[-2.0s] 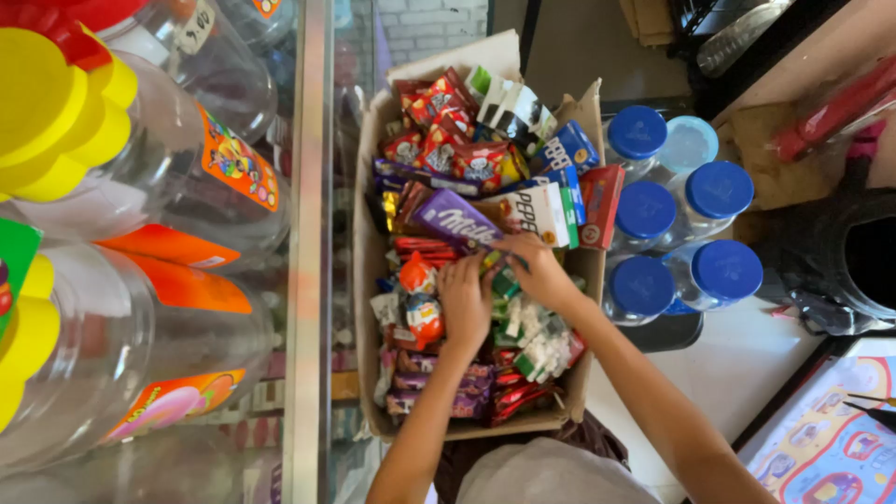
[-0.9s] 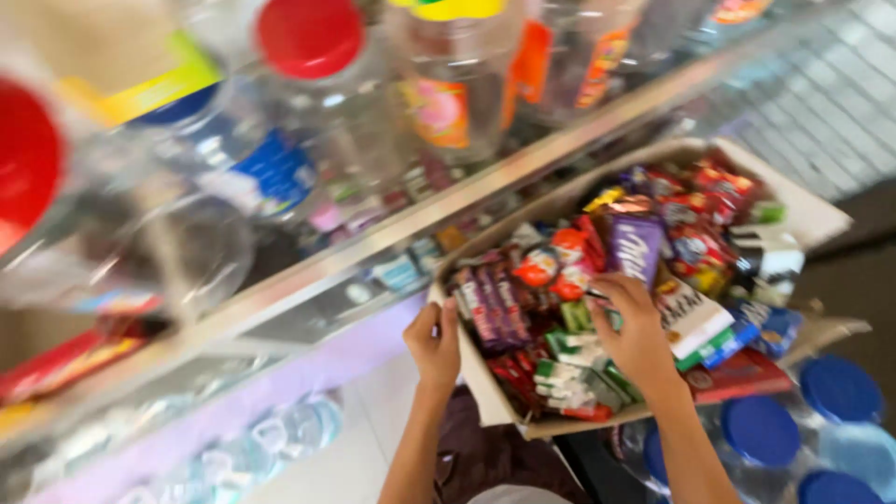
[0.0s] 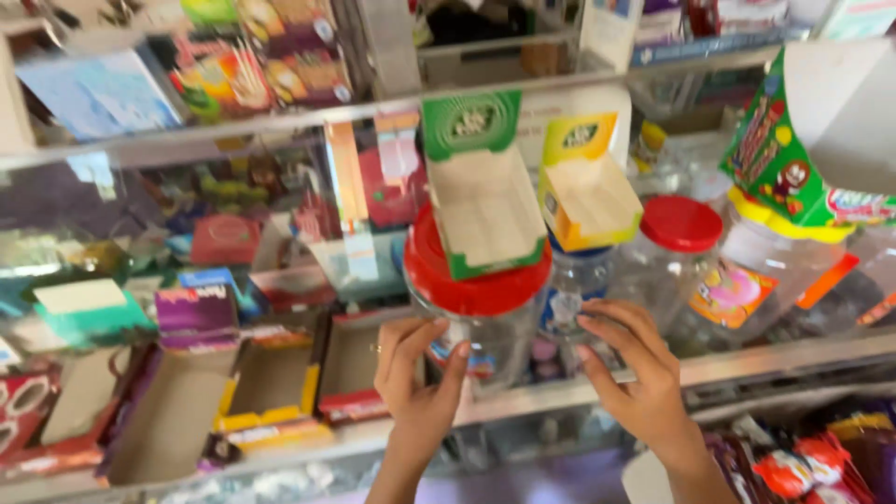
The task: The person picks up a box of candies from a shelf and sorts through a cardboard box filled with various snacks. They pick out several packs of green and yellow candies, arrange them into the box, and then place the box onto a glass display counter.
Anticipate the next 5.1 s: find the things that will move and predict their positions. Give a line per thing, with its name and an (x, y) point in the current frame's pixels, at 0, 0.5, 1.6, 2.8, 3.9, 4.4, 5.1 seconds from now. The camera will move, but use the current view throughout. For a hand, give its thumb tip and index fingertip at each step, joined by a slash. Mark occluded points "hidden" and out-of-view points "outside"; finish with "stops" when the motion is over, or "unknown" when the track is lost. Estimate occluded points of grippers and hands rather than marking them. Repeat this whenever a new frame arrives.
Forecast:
green Tic Tac display tray: (483, 189) (483, 189) (461, 205) outside outside outside outside
yellow Tic Tac display tray: (588, 185) (588, 185) (635, 179) outside (895, 479) stops
left hand: (465, 341)/(440, 324) (525, 292)/(480, 188) (521, 280)/(445, 218) outside/(800, 477) (814, 469)/(783, 412) (793, 468)/(770, 441) (804, 489)/(791, 441)
right hand: (584, 347)/(587, 319) (543, 262)/(563, 198) (609, 242)/(688, 176) outside outside outside outside

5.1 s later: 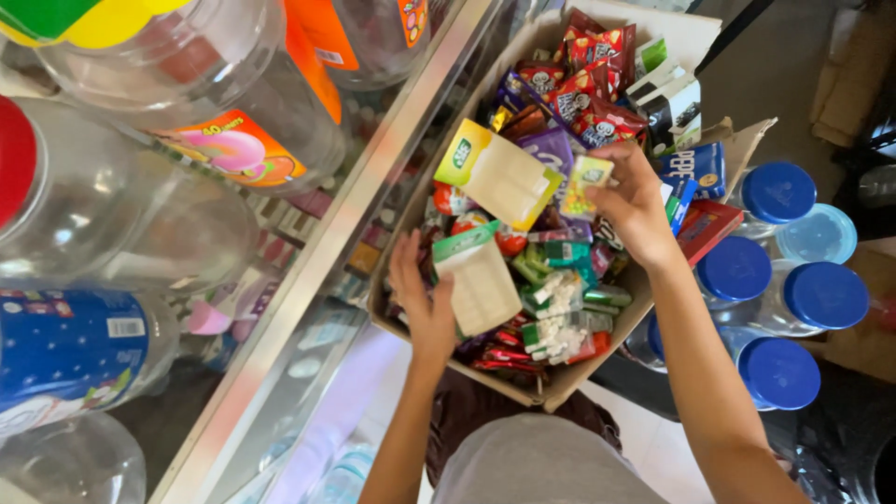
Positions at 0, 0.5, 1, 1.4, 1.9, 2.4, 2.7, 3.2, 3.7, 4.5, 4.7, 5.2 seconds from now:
green Tic Tac display tray: (476, 280) (475, 258) stops
yellow Tic Tac display tray: (498, 175) (517, 150) (566, 218) (581, 261) (593, 264) (524, 248) (504, 272) (514, 281) (503, 278) (549, 293) (552, 297) (549, 300)
yellow Tic Tac pack: (585, 186) (558, 175) (638, 221) (575, 235) (563, 249) (499, 234) (478, 257) (488, 268) (478, 267) (520, 277) (518, 281) (508, 276)
yellow Tic Tac pack: hidden hidden hidden hidden hidden hidden hidden hidden hidden (591, 283) (546, 280) (518, 287)
left hand: (452, 270)/(420, 235) (457, 134)/(482, 133) (529, 239)/(556, 164) (543, 277)/(576, 205) (548, 278)/(572, 208) (492, 269)/(500, 221) (477, 295)/(480, 246) (486, 302)/(489, 255) (475, 302)/(476, 255) (516, 312)/(524, 260) (518, 314)/(523, 253) (521, 305)/(519, 257)
right hand: (587, 194)/(596, 156) (555, 182)/(569, 155) (629, 236)/(659, 197) (578, 256)/(587, 231) (586, 258)/(572, 235) (631, 254)/(623, 240) (609, 296)/(599, 278) (588, 306)/(580, 279) (585, 305)/(572, 277) (587, 306)/(591, 257) (547, 297)/(544, 264) (537, 307)/(527, 282)

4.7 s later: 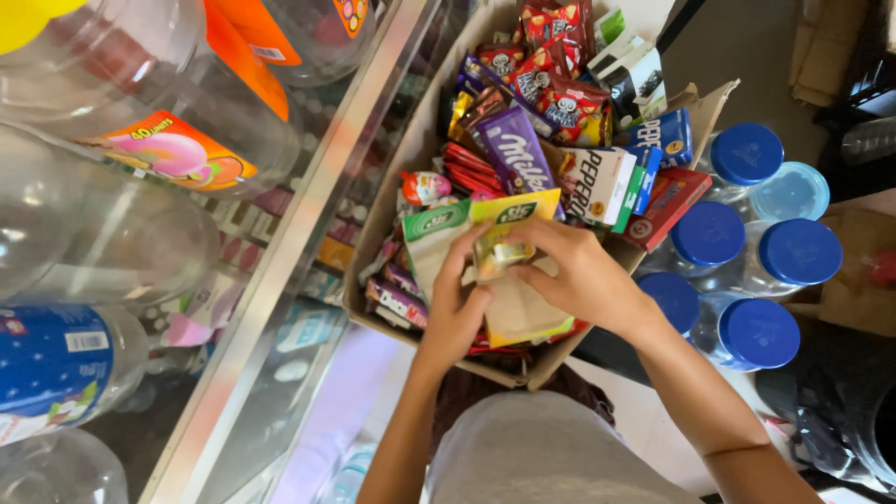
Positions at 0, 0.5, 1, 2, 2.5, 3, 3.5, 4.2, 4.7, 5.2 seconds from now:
yellow Tic Tac display tray: (522, 270) (521, 275) (447, 244) (457, 254) (529, 263) (529, 254) (557, 253) (550, 261) (520, 249) (401, 250)
yellow Tic Tac pack: (486, 256) (477, 253) (422, 244) (435, 254) (499, 250) (501, 243) (528, 242) (506, 238) (490, 235) (374, 246)
yellow Tic Tac pack: (512, 253) (485, 263) (429, 257) (442, 265) (504, 263) (505, 254) (531, 252) (509, 250) (493, 248) (383, 260)
yellow-orange Tic Tac pack: hidden hidden hidden hidden hidden hidden (659, 233) (527, 265) (497, 262) (393, 273)
left hand: (488, 290)/(488, 228) (492, 281)/(486, 233) (424, 263)/(433, 237) (438, 268)/(445, 244) (502, 273)/(514, 251) (504, 263)/(516, 242) (532, 264)/(545, 241) (524, 289)/(533, 230) (504, 254)/(497, 213) (382, 261)/(374, 229)
right hand: (515, 271)/(509, 237) (506, 281)/(494, 257) (563, 285)/(552, 267) (607, 252)/(603, 247) (606, 257)/(605, 246) (622, 251)/(616, 250) (681, 193)/(658, 191) (548, 280)/(526, 254) (529, 266)/(513, 230) (514, 251)/(515, 211)

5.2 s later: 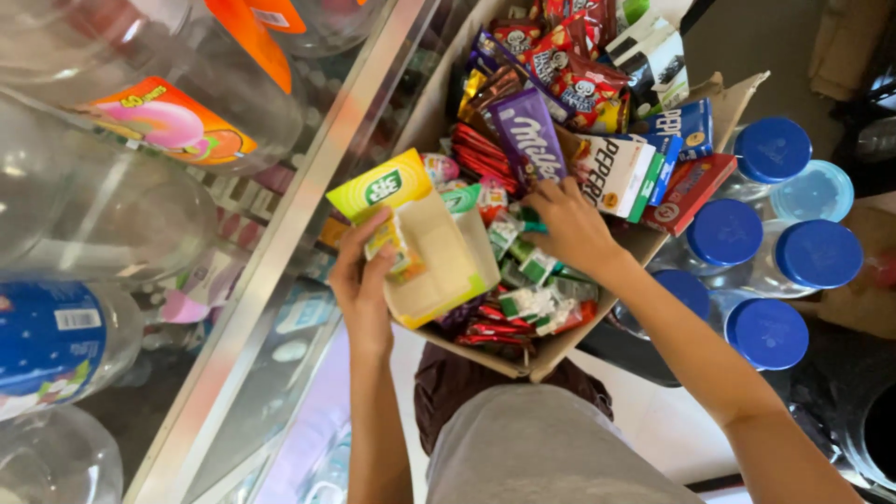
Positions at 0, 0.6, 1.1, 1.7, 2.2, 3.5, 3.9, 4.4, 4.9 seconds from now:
yellow Tic Tac display tray: (410, 239) (376, 288) (371, 294) (370, 315) (379, 311) (373, 310) (384, 305) (389, 299) (378, 299)
yellow Tic Tac pack: (384, 235) (351, 285) (342, 291) (341, 321) (350, 315) (347, 316) (360, 309) (365, 304) (353, 305)
yellow Tic Tac pack: (392, 249) (361, 298) (350, 304) (353, 330) (361, 325) (359, 325) (370, 317) (367, 315) (364, 313)
yellow-orange Tic Tac pack: (402, 263) (372, 311) (362, 318) (366, 339) (374, 336) (375, 335) (384, 328) stops
green-label white Tic Tac pack: (533, 260) (513, 246) (490, 229) (423, 241) (414, 239) (389, 248) stops
green-label white Tic Tac pack: hidden hidden hidden hidden hidden (426, 259) (408, 251) (405, 249) (404, 243)
left hand: (391, 251)/(383, 218) (361, 298)/(354, 269) (357, 298)/(348, 275) (357, 322)/(344, 303) (366, 319)/(354, 301) (364, 321)/(347, 305) (376, 313)/(360, 293) (382, 306)/(367, 289) (371, 307)/(358, 290)
right hand: (524, 243)/(526, 202) (501, 219)/(497, 196) (496, 242)/(483, 190) (441, 241)/(422, 226) (435, 243)/(405, 228) (458, 246)/(441, 240) (440, 241)/(423, 219) (449, 244)/(407, 239) (516, 302)/(510, 275)

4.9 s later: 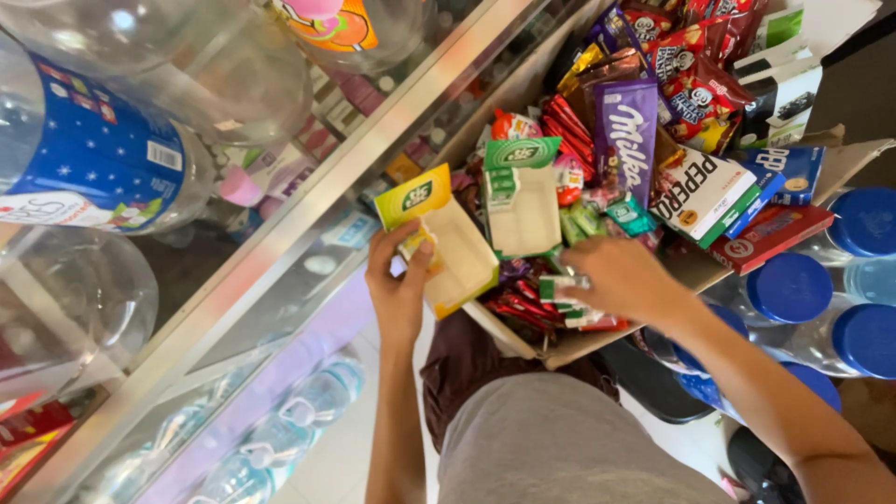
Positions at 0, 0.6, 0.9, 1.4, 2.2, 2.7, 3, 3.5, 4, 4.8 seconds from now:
green-label white Tic Tac pack: (563, 288) (547, 207) (514, 198) (503, 194) (508, 188) stops
green-label white Tic Tac pack: hidden (576, 301) (576, 301) (576, 301) (578, 295) (585, 208) (548, 195) (512, 205) stops
left hand: (429, 246)/(422, 225) (435, 248)/(426, 228) (429, 250)/(421, 231) (427, 253)/(420, 234) (428, 249)/(417, 230) (425, 256)/(413, 236) (419, 259)/(409, 240) (420, 255)/(409, 235) (418, 254)/(410, 234) (431, 243)/(420, 221)
right hand: (562, 295)/(566, 267) (555, 218)/(548, 195) (514, 213)/(511, 190) (504, 213)/(505, 195) (584, 306)/(581, 279) (618, 219)/(581, 171) (531, 213)/(525, 188) (509, 224)/(499, 192) (509, 219)/(513, 197) (592, 321)/(587, 301)

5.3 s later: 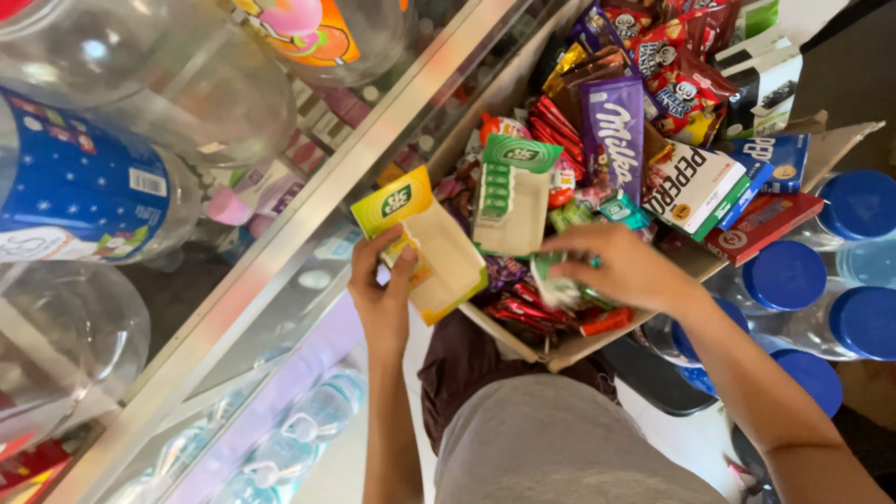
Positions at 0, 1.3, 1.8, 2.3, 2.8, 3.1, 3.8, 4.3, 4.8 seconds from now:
yellow Tic Tac display tray: (420, 245) (411, 250) (414, 249) (411, 250) (416, 248) (420, 248) (439, 237) (451, 245) (482, 269)
yellow Tic Tac pack: (396, 245) (387, 252) (390, 251) (387, 252) (392, 249) (397, 249) (416, 236) (427, 243) (452, 252)
yellow Tic Tac pack: (403, 256) (395, 264) (398, 263) (395, 264) (400, 261) (404, 261) (423, 249) (434, 256) (457, 264)
yellow-orange Tic Tac pack: (416, 272) (409, 277) (412, 276) (409, 277) (415, 275) (418, 275) (436, 264) (445, 271) (464, 279)
green-label white Tic Tac pack: (556, 281) (514, 176) (510, 178) (510, 177) (511, 177) (513, 182) (524, 182) stops
teal Tic Tac pack: (623, 213) (623, 213) (623, 213) (623, 213) (623, 213) (623, 213) (623, 213) (592, 218) (490, 240)
left hand: (412, 253)/(400, 232) (403, 259)/(390, 239) (405, 258)/(392, 239) (403, 259)/(390, 239) (407, 256)/(394, 236) (412, 257)/(400, 237) (429, 245)/(416, 223) (439, 254)/(428, 232) (469, 274)/(457, 235)
right hand: (555, 284)/(546, 267) (526, 183)/(529, 175) (520, 192)/(516, 176) (503, 233)/(494, 212) (522, 185)/(522, 167) (530, 193)/(523, 179) (578, 277)/(593, 255) (605, 208)/(596, 194) (513, 239)/(499, 216)

